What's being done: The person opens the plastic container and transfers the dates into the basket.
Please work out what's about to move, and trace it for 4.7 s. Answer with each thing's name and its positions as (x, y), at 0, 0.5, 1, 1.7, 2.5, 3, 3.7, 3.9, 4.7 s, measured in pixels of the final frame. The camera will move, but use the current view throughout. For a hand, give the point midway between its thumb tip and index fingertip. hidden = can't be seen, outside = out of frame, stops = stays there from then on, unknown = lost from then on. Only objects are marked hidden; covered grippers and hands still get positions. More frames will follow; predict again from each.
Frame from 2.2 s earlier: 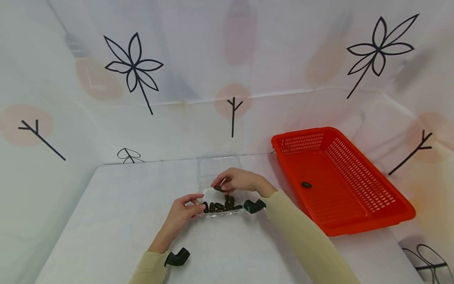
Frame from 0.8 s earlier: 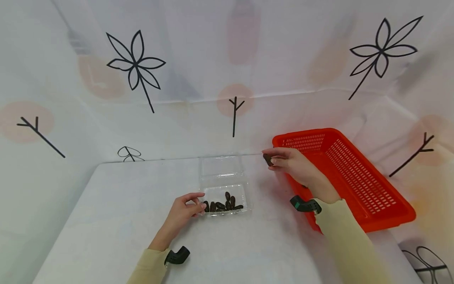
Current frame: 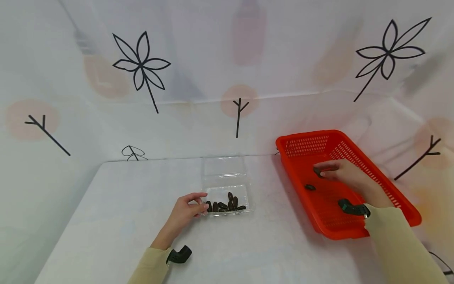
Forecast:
dark brown date: (318, 172) (322, 174) (319, 192) stops
right hand: (324, 171) (329, 174) (331, 172) (324, 166) (277, 179) (255, 187) (237, 190) (238, 192) (236, 198)

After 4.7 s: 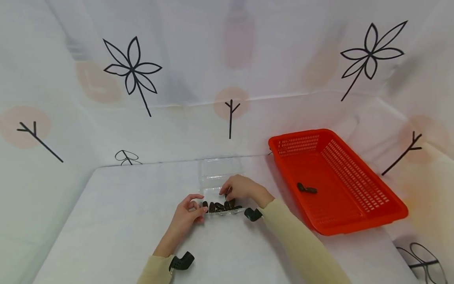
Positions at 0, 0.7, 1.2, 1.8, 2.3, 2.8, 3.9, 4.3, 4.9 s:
dark brown date: (226, 196) (227, 196) (228, 197) (225, 192) (232, 174) (239, 168) (292, 161) (307, 168) (314, 194)
right hand: (230, 199) (232, 204) (233, 204) (229, 196) (235, 177) (244, 171) (300, 163) (315, 171) (323, 176)

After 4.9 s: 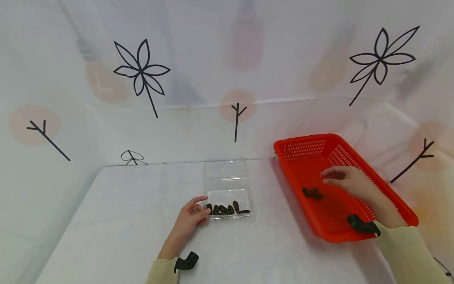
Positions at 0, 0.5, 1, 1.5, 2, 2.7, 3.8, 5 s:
right hand: (329, 181) (325, 180) (310, 179) (290, 184) (267, 193) (243, 201) (240, 200) (245, 209)

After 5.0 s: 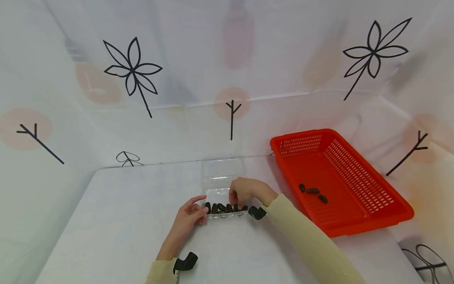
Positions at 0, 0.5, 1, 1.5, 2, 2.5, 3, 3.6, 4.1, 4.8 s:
dark brown date: (235, 207) (234, 205) (228, 200) (227, 192) (232, 189) (240, 187) (249, 184) (272, 172) (303, 173) (307, 181)
right hand: (242, 207) (243, 209) (237, 200) (235, 194) (240, 190) (248, 189) (257, 185) (283, 174) (312, 174) (317, 180)

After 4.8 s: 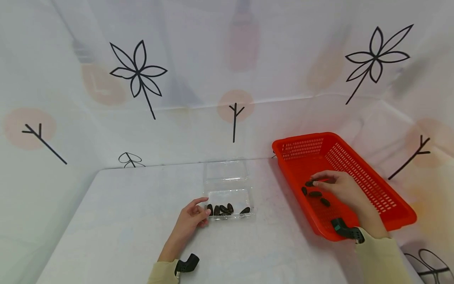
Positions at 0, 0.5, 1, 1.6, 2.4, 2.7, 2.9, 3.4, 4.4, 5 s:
dark brown date: (310, 184) (310, 198) stops
right hand: (319, 183) (319, 182) (318, 180) (300, 184) (271, 190) (263, 192) (258, 193) (246, 195) (246, 209) (250, 214)

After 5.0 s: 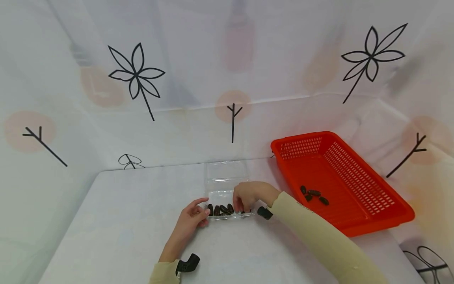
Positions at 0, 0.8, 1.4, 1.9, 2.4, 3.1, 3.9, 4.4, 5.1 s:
dark brown date: (243, 211) (236, 203) (233, 197) (231, 196) (231, 193) (237, 190) (255, 185) (276, 177) (303, 175)
right hand: (249, 213) (241, 204) (237, 197) (235, 195) (236, 192) (241, 189) (260, 183) (283, 175) (310, 173)

